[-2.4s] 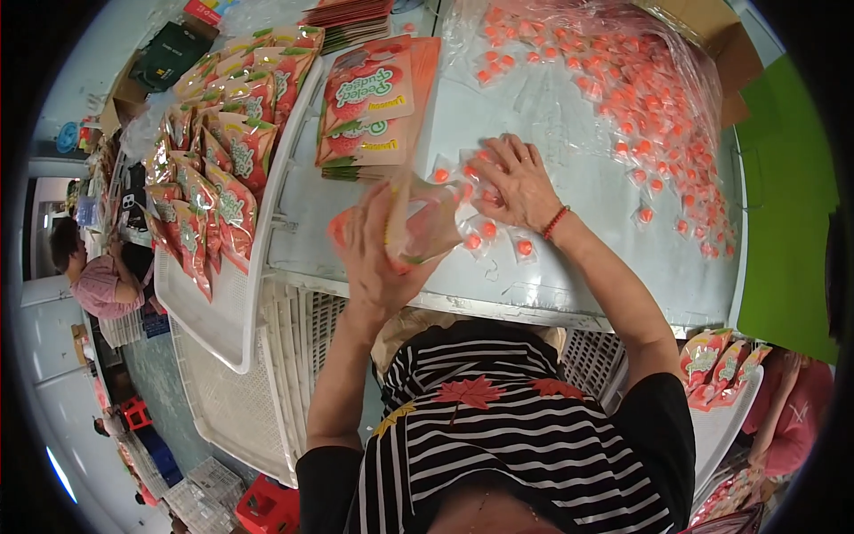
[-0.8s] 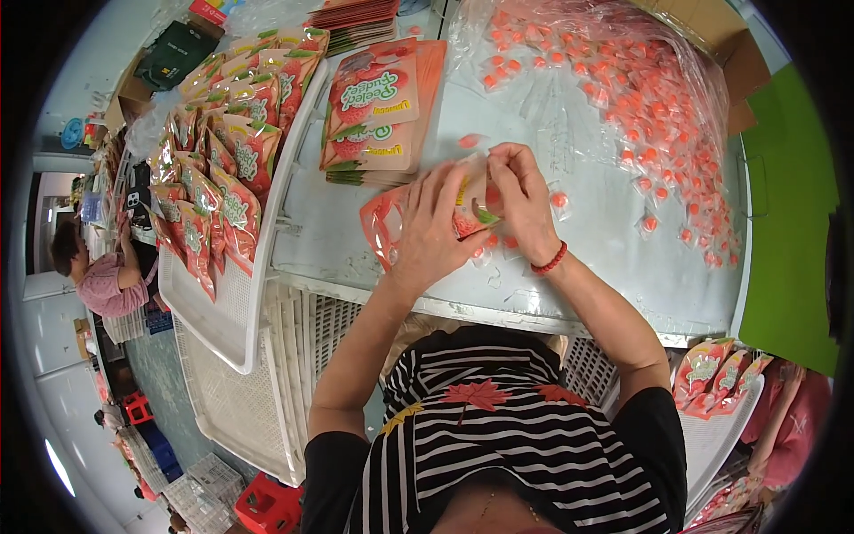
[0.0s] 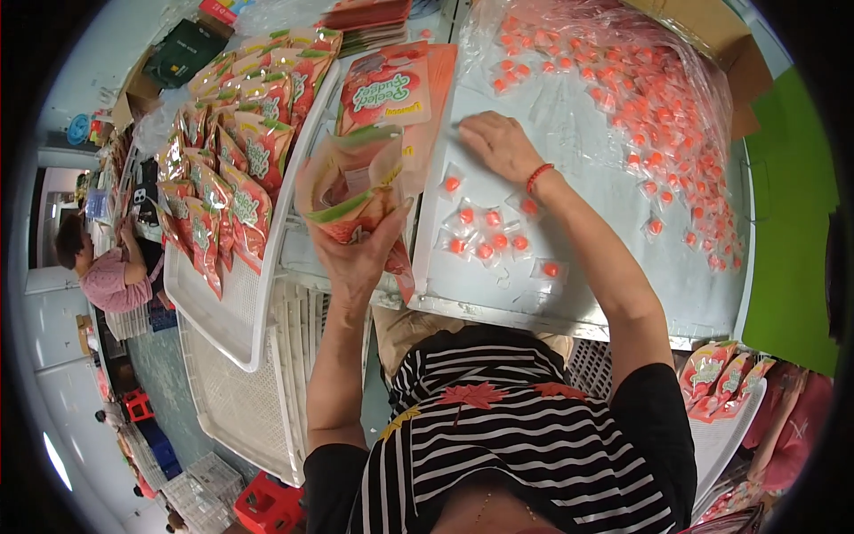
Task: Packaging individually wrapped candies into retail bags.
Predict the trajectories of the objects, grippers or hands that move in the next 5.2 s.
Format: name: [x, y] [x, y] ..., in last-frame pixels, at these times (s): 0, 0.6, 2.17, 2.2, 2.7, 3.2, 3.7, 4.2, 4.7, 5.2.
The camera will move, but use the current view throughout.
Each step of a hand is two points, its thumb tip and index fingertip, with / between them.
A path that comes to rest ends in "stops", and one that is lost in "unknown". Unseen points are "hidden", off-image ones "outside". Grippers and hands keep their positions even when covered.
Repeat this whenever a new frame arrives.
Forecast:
pink printed candy pouch: [360, 198] [367, 222] [430, 177] [421, 175] [398, 197] [460, 185] [448, 178] [445, 206] [446, 241] [455, 246]
left hand: [403, 215]/[323, 169] [413, 234]/[326, 188] [470, 198]/[402, 143] [463, 198]/[391, 145] [439, 214]/[360, 173] [488, 211]/[413, 154] [495, 204]/[415, 146] [432, 218]/[389, 127] [408, 203]/[428, 202] [434, 229]/[439, 212]
right hand: [466, 137]/[465, 124] [445, 243]/[449, 207] [481, 156]/[474, 137] [507, 157]/[504, 132] [504, 230]/[535, 177] [546, 133]/[547, 151] [465, 142]/[461, 134] [477, 243]/[495, 210] [494, 229]/[522, 199] [508, 267]/[502, 222]

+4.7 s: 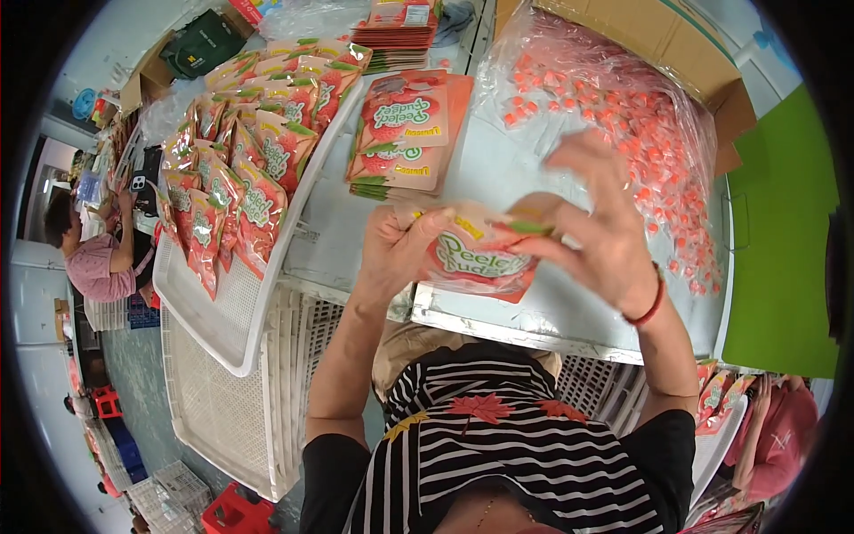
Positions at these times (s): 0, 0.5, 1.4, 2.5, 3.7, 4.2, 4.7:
pink printed candy pouch: [478, 251] [484, 258] [480, 274] [485, 283] [444, 286] [252, 288] [237, 230]
left hand: [441, 216]/[458, 217] [463, 241]/[468, 226] [475, 256]/[476, 242] [496, 258]/[495, 244] [441, 254]/[446, 249] [250, 246]/[246, 236] [265, 267]/[236, 255]
right hand: [525, 241]/[551, 217] [533, 275]/[531, 237] [529, 294]/[533, 255] [538, 284]/[534, 260] [505, 282]/[526, 263] [342, 264]/[352, 246] [273, 212]/[280, 197]

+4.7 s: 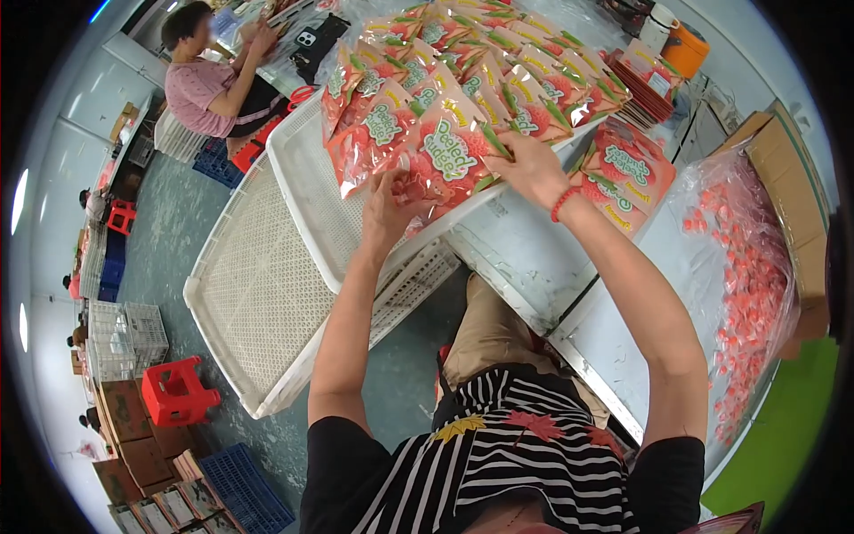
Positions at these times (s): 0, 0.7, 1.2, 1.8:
pink printed candy pouch: [630, 163] [630, 163] [645, 177] [662, 263]
left hand: [428, 203]/[403, 172] [596, 206]/[606, 188] [618, 202]/[634, 196] [651, 323]/[645, 315]
right hand: [487, 162]/[496, 154] [585, 329]/[582, 321] [585, 329]/[583, 320] [656, 320]/[650, 313]

